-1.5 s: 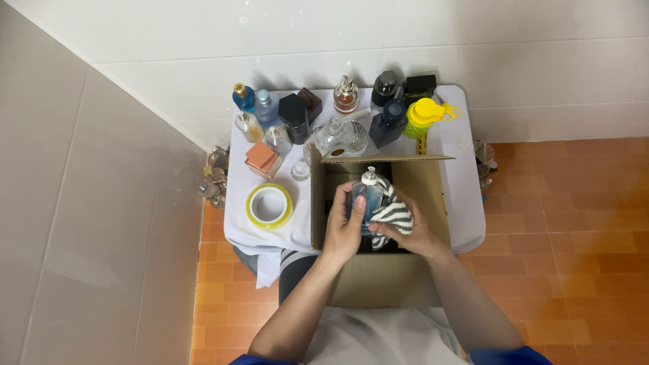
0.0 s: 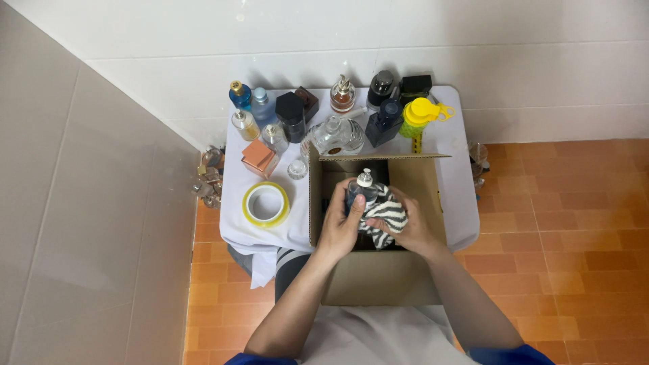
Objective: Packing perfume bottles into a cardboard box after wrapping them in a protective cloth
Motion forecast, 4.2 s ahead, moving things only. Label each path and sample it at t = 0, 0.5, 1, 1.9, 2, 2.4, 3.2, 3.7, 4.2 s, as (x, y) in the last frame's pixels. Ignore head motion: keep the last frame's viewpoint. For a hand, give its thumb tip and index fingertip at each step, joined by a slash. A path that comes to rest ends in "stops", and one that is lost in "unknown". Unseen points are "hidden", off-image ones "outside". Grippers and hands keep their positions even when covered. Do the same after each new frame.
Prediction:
blue glass perfume bottle with silver sprayer: (363, 200) (368, 205) (371, 202) (364, 205) (364, 205) (366, 201) (362, 198) (344, 180) (255, 153)
black and white striped cloth: (386, 216) (394, 216) (395, 215) (395, 212) (396, 210) (390, 213) (393, 212) (404, 196) (404, 197)
left hand: (362, 194)/(362, 180) (355, 194)/(363, 185) (352, 190)/(370, 179) (370, 202)/(358, 191) (368, 200)/(360, 193) (352, 191)/(371, 191) (378, 204)/(364, 187) (355, 191)/(343, 163) (268, 160)/(246, 140)
right hand: (366, 217)/(373, 205) (371, 219)/(376, 210) (369, 219)/(375, 197) (367, 211)/(376, 213) (372, 209)/(379, 213) (367, 214)/(373, 206) (369, 212)/(372, 200) (389, 197)/(402, 189) (397, 197)/(405, 184)

